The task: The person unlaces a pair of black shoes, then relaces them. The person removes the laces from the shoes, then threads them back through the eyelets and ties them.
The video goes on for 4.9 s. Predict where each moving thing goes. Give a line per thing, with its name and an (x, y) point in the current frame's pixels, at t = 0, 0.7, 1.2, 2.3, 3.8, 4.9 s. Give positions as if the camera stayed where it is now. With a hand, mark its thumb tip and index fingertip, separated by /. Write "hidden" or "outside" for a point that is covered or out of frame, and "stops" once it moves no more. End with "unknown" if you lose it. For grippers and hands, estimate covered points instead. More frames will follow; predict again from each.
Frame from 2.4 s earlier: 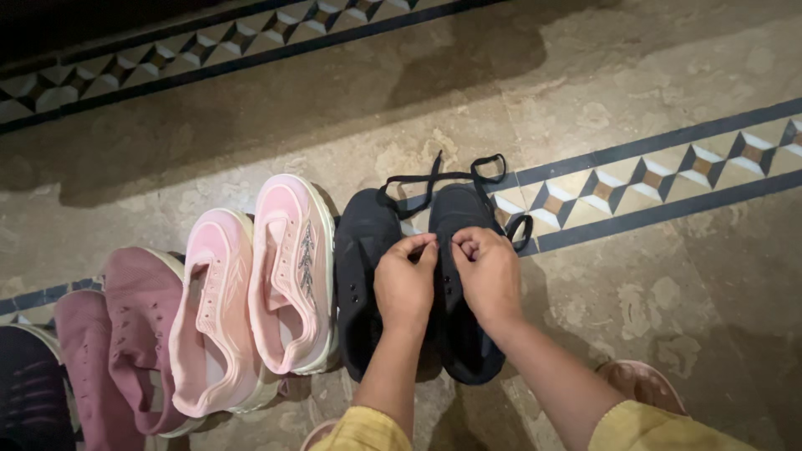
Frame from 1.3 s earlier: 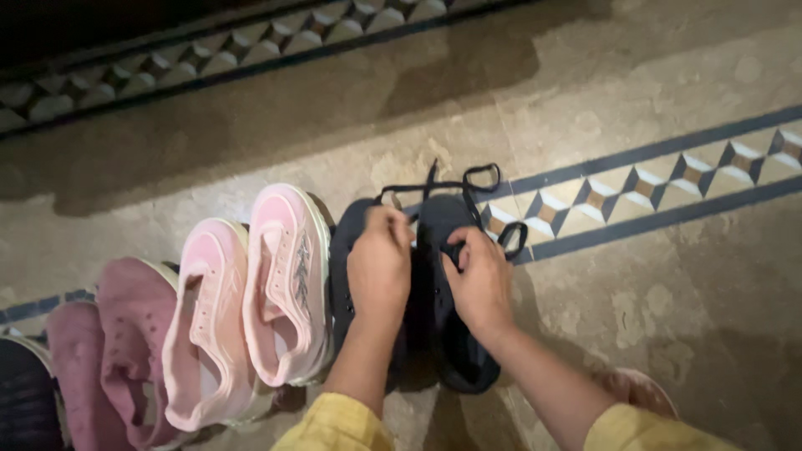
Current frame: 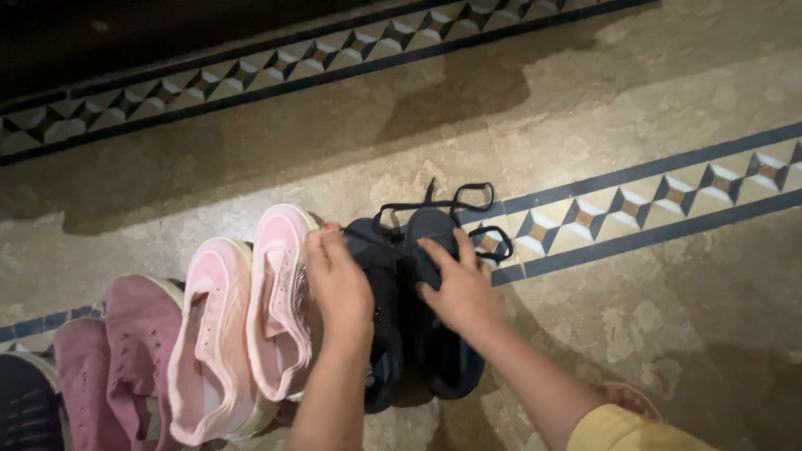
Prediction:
black sneaker: (442, 303) (434, 308) (435, 306) (434, 334) (432, 297) (446, 390)
black shoelace: (445, 205) (435, 212) (421, 210) (420, 261) (434, 240) (434, 277)
left hand: (330, 223)/(342, 231) (407, 274)/(395, 261) (402, 252)/(402, 264) (392, 248)/(410, 257) (397, 267)/(396, 276) (370, 242)/(364, 221)
right hand: (421, 291)/(422, 239) (478, 272)/(479, 255) (416, 272)/(410, 253) (434, 262)/(432, 276) (416, 291)/(399, 255) (432, 273)/(436, 267)

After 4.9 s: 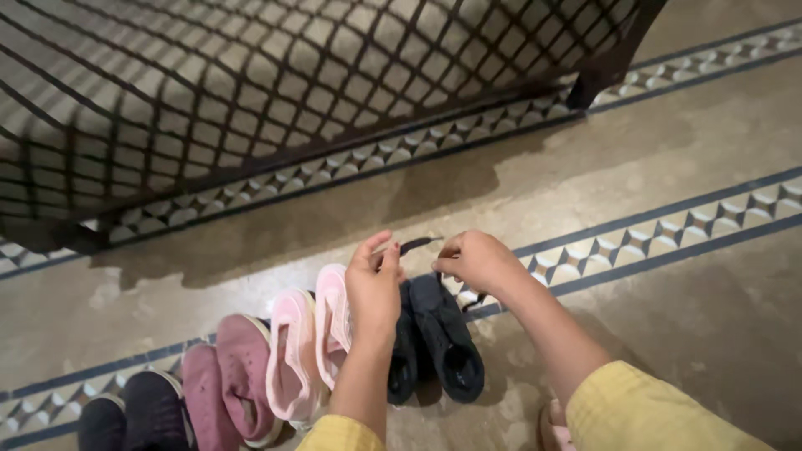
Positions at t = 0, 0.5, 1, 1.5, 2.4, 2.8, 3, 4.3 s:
black sneaker: (444, 336) (444, 336) (452, 311) (452, 307) (453, 362) stops
black shoelace: (437, 269) (432, 265) (449, 250) (447, 246) (446, 274) (453, 269) (455, 267) (487, 301)
left hand: (395, 245)/(391, 232) (382, 237)/(376, 218) (417, 289)/(425, 277) (419, 284)/(419, 290) (383, 259)/(386, 241) (402, 229)/(396, 199) (404, 225)/(400, 203) (413, 316)/(404, 310)
right hand: (436, 267)/(439, 265) (433, 222)/(429, 217) (454, 295)/(455, 262) (441, 299)/(433, 279) (447, 246)/(441, 244) (443, 213)/(433, 204) (457, 200)/(437, 196) (517, 241)/(513, 232)

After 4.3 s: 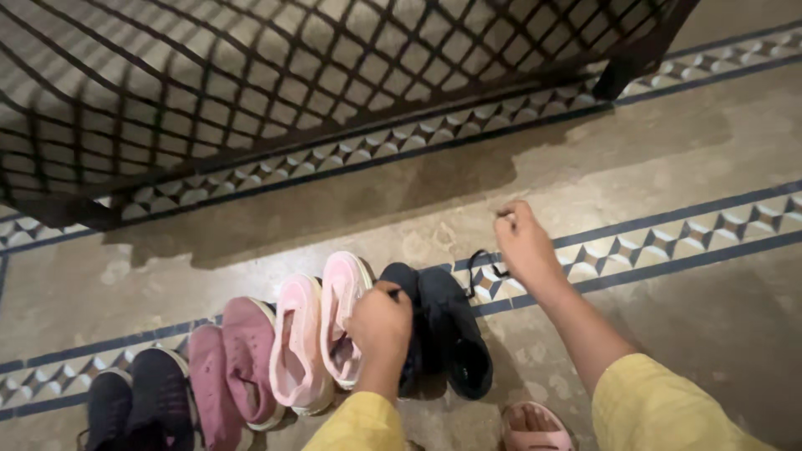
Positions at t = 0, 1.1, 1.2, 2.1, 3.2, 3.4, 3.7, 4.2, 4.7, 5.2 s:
black sneaker: (454, 331) (446, 295) (445, 292) (440, 295) (434, 296) (432, 295) (432, 295) (432, 295) (432, 293) (428, 288)
black shoelace: (471, 276) (427, 278) (427, 276) (415, 277) (412, 273) (411, 272) (410, 272) (414, 268) stops
left hand: (400, 291)/(393, 286) (418, 286)/(418, 285) (418, 286)/(418, 285) (416, 288)/(412, 281) (423, 277)/(411, 278) (418, 278)/(412, 279) (412, 278)/(412, 279) (414, 272)/(413, 278) (412, 271)/(407, 265) (413, 270)/(412, 269)
right hand: (499, 217)/(497, 209) (437, 283)/(439, 281) (432, 284)/(434, 281) (435, 283)/(435, 281) (433, 282)/(435, 277) (430, 280)/(433, 276) (427, 277)/(428, 272) (430, 279)/(429, 272) (431, 279)/(431, 272) (425, 276)/(424, 270)

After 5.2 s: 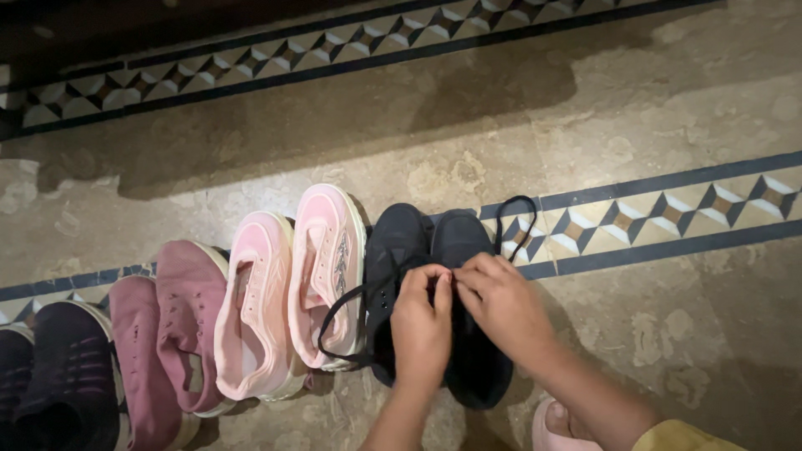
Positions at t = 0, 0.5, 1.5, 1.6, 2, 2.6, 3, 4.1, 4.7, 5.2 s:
black sneaker: (470, 308) (474, 305) (476, 293) stops
black shoelace: (449, 272) (452, 253) (462, 258) (461, 250) (483, 242) (503, 257) (487, 259) (443, 259) (482, 251) (449, 248)
left hand: (446, 277)/(442, 274) (470, 293)/(454, 261) (456, 261)/(440, 236) (458, 261)/(439, 236) (463, 268)/(442, 236) (465, 269)/(445, 237) (473, 259)/(452, 225) (397, 249)/(402, 226) (477, 259)/(476, 226) (452, 239)/(443, 237)
right hand: (461, 286)/(458, 277) (478, 228)/(473, 216) (456, 265)/(459, 271) (466, 226)/(460, 239) (502, 245)/(491, 244) (492, 231)/(494, 243) (463, 244)/(459, 249) (479, 271)/(473, 255) (500, 256)/(498, 245) (481, 267)/(502, 253)

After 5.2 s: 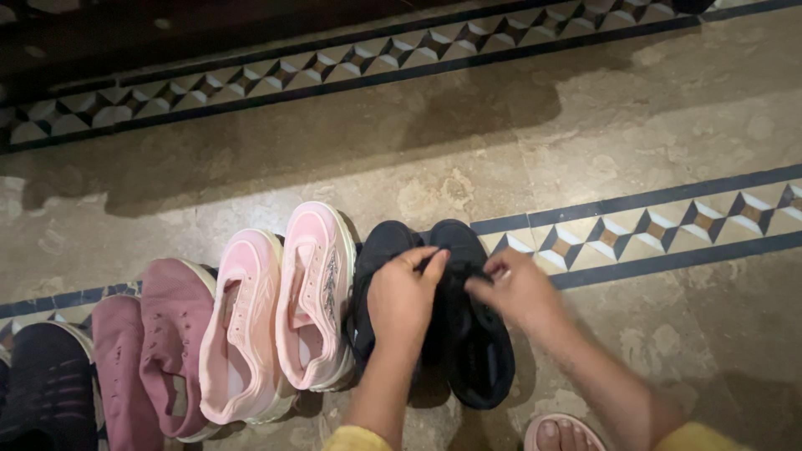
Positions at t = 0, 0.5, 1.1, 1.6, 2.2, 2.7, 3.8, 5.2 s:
black shoelace: (439, 266) (431, 265) (435, 274) (459, 283) (461, 286) (458, 269) (473, 279) (511, 246)
left hand: (442, 257)/(432, 255) (445, 268)/(429, 262) (445, 283)/(438, 271) (473, 285)/(469, 277) (478, 294)/(471, 283) (462, 283)/(461, 285) (471, 286)/(466, 280) (479, 300)/(461, 274)
right hand: (470, 284)/(490, 270) (469, 310)/(486, 272) (484, 298)/(490, 284) (493, 287)/(485, 285) (493, 285)/(485, 282) (492, 284)/(484, 279) (485, 280)/(478, 278) (581, 223)/(569, 227)

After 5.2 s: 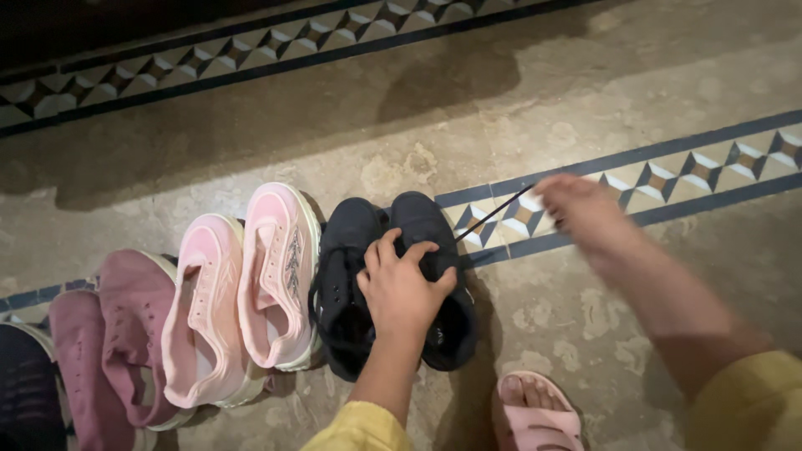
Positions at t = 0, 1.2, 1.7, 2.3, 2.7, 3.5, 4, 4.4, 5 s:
black shoelace: (482, 222) (493, 217) (474, 239) (442, 254) (450, 246) (463, 239) (433, 254) (419, 255) (417, 249)
left hand: (450, 276)/(432, 251) (454, 278)/(436, 251) (388, 251)/(389, 233) (443, 273)/(405, 261) (424, 269)/(414, 271) (416, 272)/(416, 267) (402, 265)/(403, 264) (409, 265)/(398, 272) (398, 249)/(393, 263)
right hand: (550, 195)/(538, 199) (545, 189)/(544, 190) (499, 229)/(496, 223) (452, 252)/(444, 244) (438, 271)/(438, 264) (435, 272)/(434, 263) (438, 279)/(436, 252) (437, 277)/(437, 249) (440, 281)/(441, 243)

